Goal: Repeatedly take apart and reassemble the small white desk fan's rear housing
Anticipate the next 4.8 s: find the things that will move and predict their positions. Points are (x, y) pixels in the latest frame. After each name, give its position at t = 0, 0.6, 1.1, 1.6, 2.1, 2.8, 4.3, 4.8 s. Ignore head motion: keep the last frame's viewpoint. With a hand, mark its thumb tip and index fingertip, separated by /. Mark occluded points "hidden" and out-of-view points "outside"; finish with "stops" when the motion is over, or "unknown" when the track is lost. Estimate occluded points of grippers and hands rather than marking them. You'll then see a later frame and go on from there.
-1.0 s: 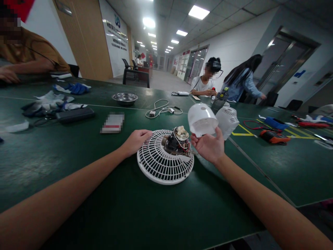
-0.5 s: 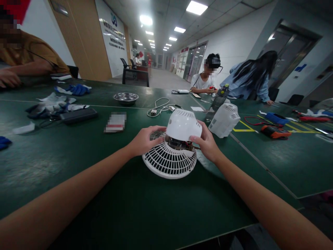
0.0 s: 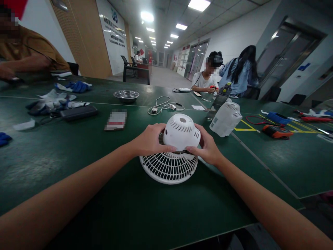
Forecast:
white round fan grille with motor: (169, 159) (168, 163) (168, 163) (167, 163) (167, 162) (168, 161) (176, 151) (175, 152)
left hand: (174, 149)/(172, 129) (174, 154)/(175, 133) (174, 153)/(173, 135) (174, 153)/(173, 137) (174, 152)/(173, 137) (174, 149)/(175, 133) (170, 141)/(174, 118) (173, 156)/(175, 115)
right hand: (186, 149)/(189, 125) (186, 153)/(186, 127) (188, 151)/(185, 130) (188, 150)/(187, 125) (186, 152)/(187, 121) (183, 151)/(185, 123) (190, 153)/(192, 120) (185, 157)/(189, 122)

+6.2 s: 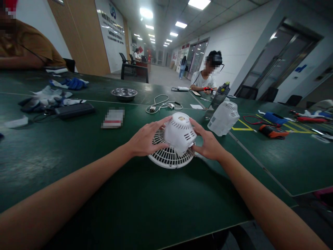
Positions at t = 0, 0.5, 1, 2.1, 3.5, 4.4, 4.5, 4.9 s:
white round fan grille with motor: (171, 147) (171, 146) (175, 135) (182, 135) (169, 163) stops
white vented dome motor cover: (180, 133) (182, 129) (193, 119) (194, 117) (184, 137) stops
left hand: (168, 145)/(170, 117) (164, 135)/(164, 124) (145, 114)/(153, 114) (157, 124)/(159, 123) (172, 154)/(178, 129) (175, 154)/(174, 136) (175, 153)/(174, 135) (173, 155)/(175, 135)
right hand: (189, 146)/(189, 117) (184, 147)/(192, 115) (194, 132)/(202, 115) (200, 131)/(197, 120) (188, 156)/(191, 122) (186, 156)/(190, 120) stops

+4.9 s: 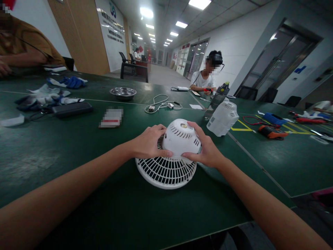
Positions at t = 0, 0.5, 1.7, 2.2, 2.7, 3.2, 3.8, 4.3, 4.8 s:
white round fan grille with motor: (166, 164) (170, 151) (171, 153) (170, 154) (169, 148) (170, 148) (171, 145) (176, 132) (174, 137)
white vented dome motor cover: (182, 138) (178, 135) (176, 137) (176, 139) (179, 132) (180, 130) (181, 127) (192, 132) (199, 122)
left hand: (172, 156)/(173, 136) (164, 139)/(172, 124) (170, 157)/(173, 118) (167, 161)/(173, 121) (167, 144)/(170, 118) (167, 146)/(170, 118) (157, 128)/(157, 111) (158, 127)/(158, 126) (159, 132)/(158, 131)
right hand: (183, 156)/(187, 122) (182, 153)/(190, 120) (183, 158)/(185, 124) (181, 161)/(185, 125) (192, 141)/(190, 119) (184, 146)/(191, 116) (183, 144)/(192, 118) (195, 130)/(187, 133) (199, 129)/(206, 116)

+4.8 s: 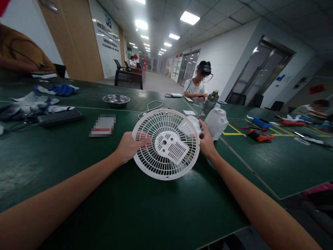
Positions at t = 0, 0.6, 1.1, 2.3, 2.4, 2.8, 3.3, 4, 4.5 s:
white round fan grille with motor: (166, 144) (161, 142) (161, 141) (162, 141) (162, 142) (162, 142) (162, 142) (163, 139) (170, 137)
white vented dome motor cover: (191, 128) (195, 130) (195, 130) (225, 114) (226, 114) (227, 113) (190, 128) (185, 129) (185, 129)
left hand: (151, 139)/(150, 139) (149, 137)/(147, 137) (148, 137)/(147, 138) (148, 138)/(148, 138) (148, 138)/(148, 137) (148, 138)/(148, 137) (148, 137)/(147, 138) (145, 135)/(145, 135) (147, 135)/(146, 128)
right hand: (191, 135)/(198, 122) (215, 127)/(223, 118) (211, 128)/(223, 125) (216, 128)/(224, 124) unknown

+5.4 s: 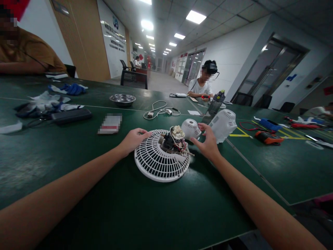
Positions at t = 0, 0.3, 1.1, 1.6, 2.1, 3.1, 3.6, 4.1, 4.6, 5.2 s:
white round fan grille with motor: (162, 156) (162, 156) (162, 158) (161, 161) (161, 160) (160, 161) (161, 161) (161, 161) (161, 161) (159, 166)
white vented dome motor cover: (190, 130) (190, 130) (188, 127) (187, 128) (186, 127) (185, 127) (186, 125) (174, 137) (175, 140) (174, 141)
left hand: (153, 133)/(149, 133) (153, 133)/(150, 131) (167, 158)/(166, 131) (170, 160)/(167, 129) (168, 159)/(168, 129) (166, 159)/(169, 130) (166, 158)/(168, 129) (167, 158)/(167, 128) (169, 153)/(167, 132) (167, 157)/(167, 138)
right hand: (191, 138)/(197, 124) (192, 140)/(198, 125) (201, 129)/(191, 131) (200, 130)/(192, 130) (199, 132)/(195, 126) (199, 132)/(195, 127) (199, 134)/(198, 125) (182, 154)/(189, 130) (181, 154)/(185, 128) (181, 157)/(183, 129)

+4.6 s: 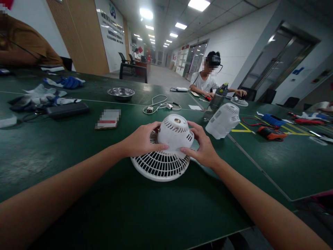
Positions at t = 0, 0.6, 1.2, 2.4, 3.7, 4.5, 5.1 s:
white round fan grille with motor: (160, 156) (159, 162) (158, 164) (157, 166) (167, 152) (169, 152) (166, 151)
left hand: (169, 148)/(167, 127) (166, 152)/(167, 133) (165, 153)/(168, 135) (169, 155)/(173, 130) (164, 141)/(169, 115) (170, 157)/(173, 122) (167, 148)/(163, 115)
right hand: (182, 149)/(187, 122) (182, 153)/(184, 124) (177, 155)/(181, 123) (174, 157)/(184, 122) (186, 150)/(188, 122) (182, 157)/(182, 125) (186, 149)/(186, 121)

